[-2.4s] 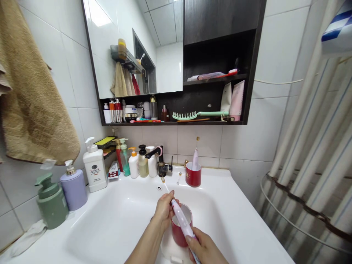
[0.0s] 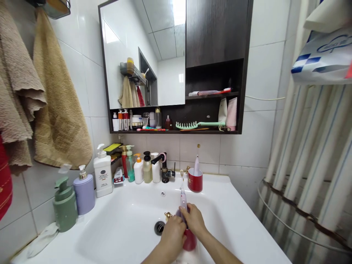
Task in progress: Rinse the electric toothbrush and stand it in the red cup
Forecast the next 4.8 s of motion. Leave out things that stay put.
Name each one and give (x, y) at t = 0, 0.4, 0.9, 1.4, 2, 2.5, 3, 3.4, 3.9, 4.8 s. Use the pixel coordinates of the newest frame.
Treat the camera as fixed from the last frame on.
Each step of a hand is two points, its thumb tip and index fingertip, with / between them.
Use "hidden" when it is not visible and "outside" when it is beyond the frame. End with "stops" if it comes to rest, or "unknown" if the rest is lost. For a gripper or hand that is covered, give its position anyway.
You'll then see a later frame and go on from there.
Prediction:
lilac electric toothbrush handle: (183, 204) (203, 193) (217, 172) (220, 169) (215, 170) stops
lilac electric toothbrush handle: (196, 166) (196, 166) (196, 166) (195, 166) (194, 187) (193, 197) (192, 226) (188, 225) (187, 226) (195, 218)
red cup with gold handle: (188, 236) (209, 221) (222, 191) (218, 186) (215, 185) stops
red cup with gold handle: (195, 180) (195, 180) (195, 180) (195, 180) (196, 205) (190, 226) (187, 224) stops
white toothbrush head: (182, 179) (204, 168) (217, 154) (223, 152) (216, 151) stops
white toothbrush head: (198, 150) (198, 150) (198, 150) (199, 151) (197, 165) (198, 169) (176, 192) (172, 192) (171, 192) (184, 183)
left hand: (184, 236)/(189, 234) (204, 220)/(209, 221) (216, 186)/(219, 185) (196, 178)/(196, 179) (195, 204)/(196, 205) (192, 231)/(195, 233) (183, 198)/(184, 202) (178, 199)/(179, 201) (178, 199)/(178, 201) (184, 190)/(184, 192)
right hand: (181, 205)/(182, 211) (201, 191)/(201, 198) (215, 173)/(215, 173) (218, 172)/(220, 172) (203, 183)/(203, 181) (191, 193)/(191, 195) (187, 227)/(189, 237) (184, 226)/(186, 236) (185, 228)/(186, 237) (193, 220)/(189, 225)

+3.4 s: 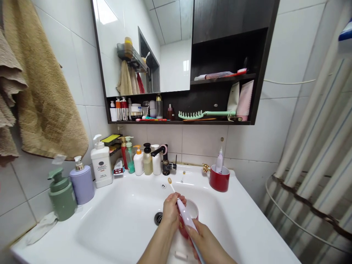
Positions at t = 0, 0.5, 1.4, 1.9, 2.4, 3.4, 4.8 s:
lilac electric toothbrush handle: (188, 221) (188, 223) (197, 215) (197, 215) (196, 216) hidden (195, 216)
white toothbrush head: (183, 176) (183, 176) hidden hidden (177, 175) (175, 184) (185, 175)
white toothbrush head: (172, 186) (171, 186) (186, 177) (189, 172) stops
left hand: (178, 193)/(179, 196) (178, 194)/(178, 196) (185, 184)/(185, 186) (187, 176)/(187, 176) (180, 182)/(180, 186) (182, 188)/(179, 195) (181, 186)/(184, 191)
right hand: (185, 223)/(186, 232) (185, 225)/(186, 233) (194, 218)/(190, 221) unknown

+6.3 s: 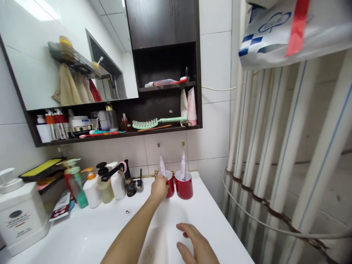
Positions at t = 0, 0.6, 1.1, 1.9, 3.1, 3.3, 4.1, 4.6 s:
lilac electric toothbrush handle: (183, 169) (187, 168) (183, 171) (174, 181) (195, 185) (184, 209) (135, 231) outside
red cup with gold handle: (184, 186) (183, 184) (177, 189) (171, 198) (192, 211) (177, 241) outside outside
red cup with gold handle: (168, 186) (169, 185) (163, 189) stops
white toothbrush head: (183, 148) (192, 150) (189, 152) (181, 157) (199, 158) (190, 171) (138, 189) (113, 232)
left hand: (167, 187)/(168, 186) (169, 183)/(170, 183) (158, 188)/(153, 175) (126, 199)/(141, 228) (146, 231)/(149, 239) (149, 234)/(150, 227) (133, 257)/(138, 235) (121, 246)/(132, 241)

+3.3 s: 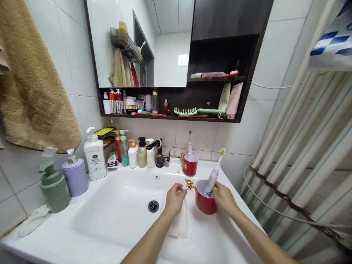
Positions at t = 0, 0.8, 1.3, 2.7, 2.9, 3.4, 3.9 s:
lilac electric toothbrush handle: (211, 183) (175, 185) (183, 219) (174, 215) stops
red cup with gold handle: (206, 199) (177, 213) (179, 206) stops
white toothbrush head: (221, 156) (179, 159) (168, 178) (158, 181) stops
left hand: (184, 190)/(183, 187) (170, 201)/(172, 190) (171, 188)/(175, 189) (164, 188)/(163, 189) stops
right hand: (214, 188)/(209, 188) (176, 179)/(176, 178) (181, 205)/(176, 215) (170, 216)/(171, 223) (172, 214)/(171, 223) (171, 218)/(172, 224) (173, 218)/(173, 226)

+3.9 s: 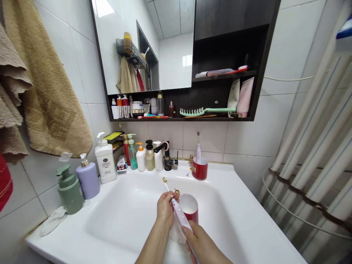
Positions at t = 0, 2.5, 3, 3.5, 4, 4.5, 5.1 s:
lilac electric toothbrush handle: (185, 223) (199, 214) (196, 217) (198, 216) (200, 214) (199, 215) (193, 188)
white toothbrush head: (167, 186) (183, 170) stops
white toothbrush head: hidden (181, 174) (177, 180) (183, 181) (186, 179) (186, 179) (199, 155)
left hand: (172, 192)/(171, 193) (184, 180)/(182, 182) (183, 183)/(181, 187) (188, 186)/(187, 190) (191, 185)/(192, 191) (191, 186)/(191, 192) (186, 199)/(187, 196)
right hand: (183, 225)/(184, 234) (199, 221)/(193, 220) (196, 223)/(192, 224) (197, 219)/(196, 227) (198, 220)/(195, 220) (199, 217)/(198, 227) (190, 183)/(190, 187)

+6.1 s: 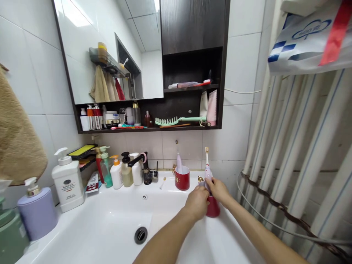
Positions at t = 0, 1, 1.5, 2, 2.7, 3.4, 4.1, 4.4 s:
lilac electric toothbrush handle: (208, 178) (203, 169) stops
lilac electric toothbrush handle: (179, 163) (174, 203) (188, 235) (166, 233) (166, 237) (168, 234) hidden hidden
red cup with gold handle: (212, 205) (204, 184) stops
red cup with gold handle: (182, 178) (173, 231) (169, 229) stops
white toothbrush head: (177, 146) (176, 175) (174, 175) (150, 198) (150, 199) (151, 196) (169, 182) (169, 182)
white toothbrush head: (207, 155) (203, 149) stops
left hand: (207, 201)/(214, 204) (168, 233)/(173, 234) (163, 216)/(167, 214) (157, 205)/(158, 208) (155, 207)/(156, 210) (155, 201)/(156, 203) (165, 183)/(164, 183) (162, 188)/(159, 189)
right hand: (204, 177)/(204, 181) (168, 202)/(170, 206) (175, 211)/(174, 216) (164, 241)/(163, 243) (162, 241)/(160, 248) (169, 242)/(165, 247) unknown

